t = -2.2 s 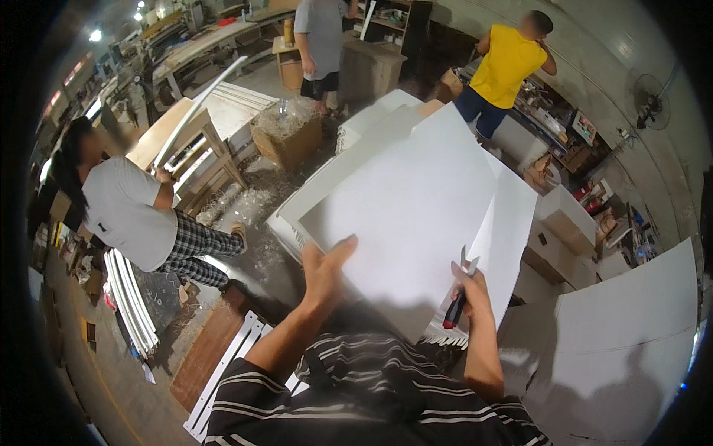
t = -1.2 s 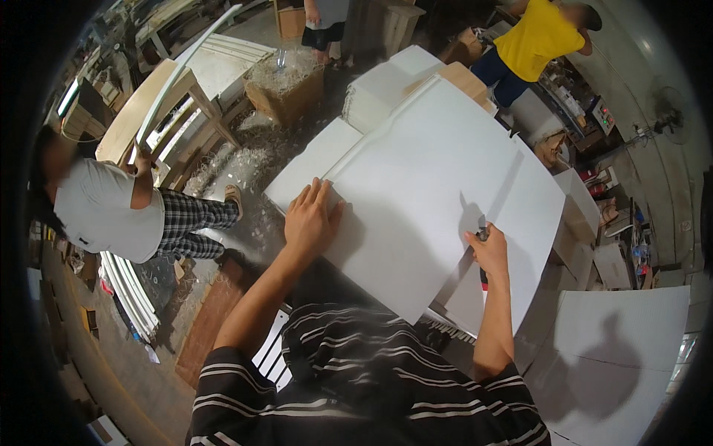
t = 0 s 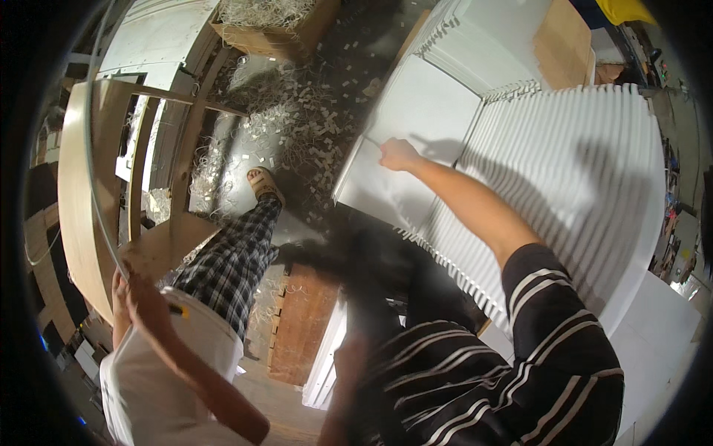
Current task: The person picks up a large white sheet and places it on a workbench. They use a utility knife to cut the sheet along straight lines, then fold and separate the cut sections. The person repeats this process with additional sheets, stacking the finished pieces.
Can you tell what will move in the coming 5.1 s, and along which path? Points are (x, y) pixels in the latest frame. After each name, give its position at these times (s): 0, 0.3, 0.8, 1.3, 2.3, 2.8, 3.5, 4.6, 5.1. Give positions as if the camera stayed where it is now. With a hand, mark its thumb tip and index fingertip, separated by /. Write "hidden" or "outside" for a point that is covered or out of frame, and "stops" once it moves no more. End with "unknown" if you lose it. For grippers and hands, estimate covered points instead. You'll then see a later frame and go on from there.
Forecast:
red and black utility knife: (381, 148) (364, 165) (366, 163) (419, 166) (643, 348) (603, 384) (599, 380) (597, 359) (612, 324)
white notched panel: (412, 136) (412, 136) (415, 135) (446, 140) (403, 187) hidden (642, 337) (610, 321) (610, 295)
left hand: (366, 339)/(359, 333) (362, 341)/(359, 337) (359, 326)/(351, 319) (400, 227)/(382, 208) (315, 196)/(297, 184) unknown
right hand: (383, 160)/(383, 155) (368, 164)/(365, 162) (369, 164)/(371, 164) (409, 183)/(406, 177) (623, 375)/(631, 346) (608, 385)/(603, 377) (599, 381)/(601, 369) (596, 358)/(595, 352) (610, 325)/(602, 327)

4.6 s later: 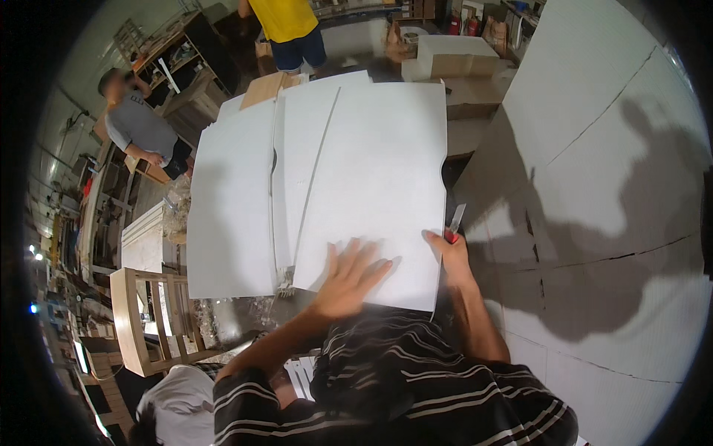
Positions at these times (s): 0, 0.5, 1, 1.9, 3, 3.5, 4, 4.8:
red and black utility knife: (453, 231) (451, 182) (442, 282) (420, 265) (442, 236) (436, 241) (437, 243) (411, 272)
white notched panel: (373, 192) (347, 181) stops
left hand: (357, 291)/(388, 262) (390, 267)/(400, 230) (438, 223)/(444, 212) (458, 202)/(441, 196) stops
right hand: (426, 232)/(423, 229) (434, 186)/(446, 200) (453, 243)/(438, 251) (453, 245)/(437, 245) (433, 237)/(452, 232) (429, 243)/(445, 236) (430, 244)/(443, 239) (412, 264)/(415, 261)

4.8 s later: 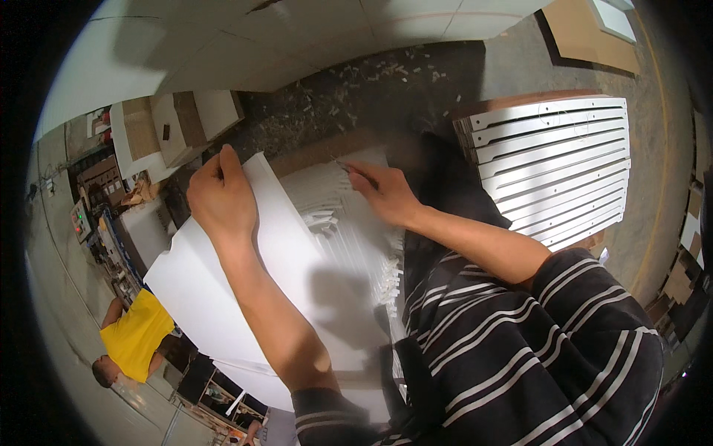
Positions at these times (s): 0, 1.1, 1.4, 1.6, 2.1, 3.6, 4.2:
red and black utility knife: (363, 176) (377, 170) (305, 182) (303, 184) (304, 186) (392, 199) (374, 189)
left hand: (227, 146)/(231, 174) (263, 143)/(271, 167) (222, 153)/(226, 179) (220, 154)/(223, 183) (220, 153)/(222, 182) (154, 236)/(152, 238) (168, 245)/(161, 259)
right hand: (349, 179)/(347, 168) (372, 180)/(357, 150) (318, 195)/(301, 164) (312, 199)/(298, 169) (312, 201)/(299, 171) (422, 195)/(387, 182) (413, 174)/(370, 171)

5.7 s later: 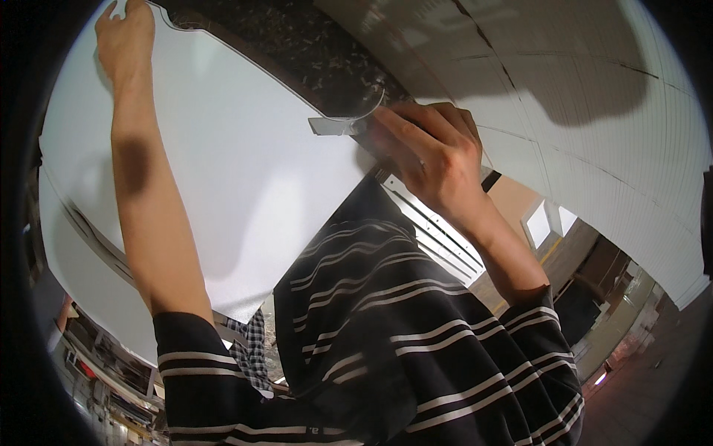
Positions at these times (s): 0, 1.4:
red and black utility knife: (356, 127) (248, 17)
right hand: (387, 142)/(382, 114) (270, 21)/(266, 9)

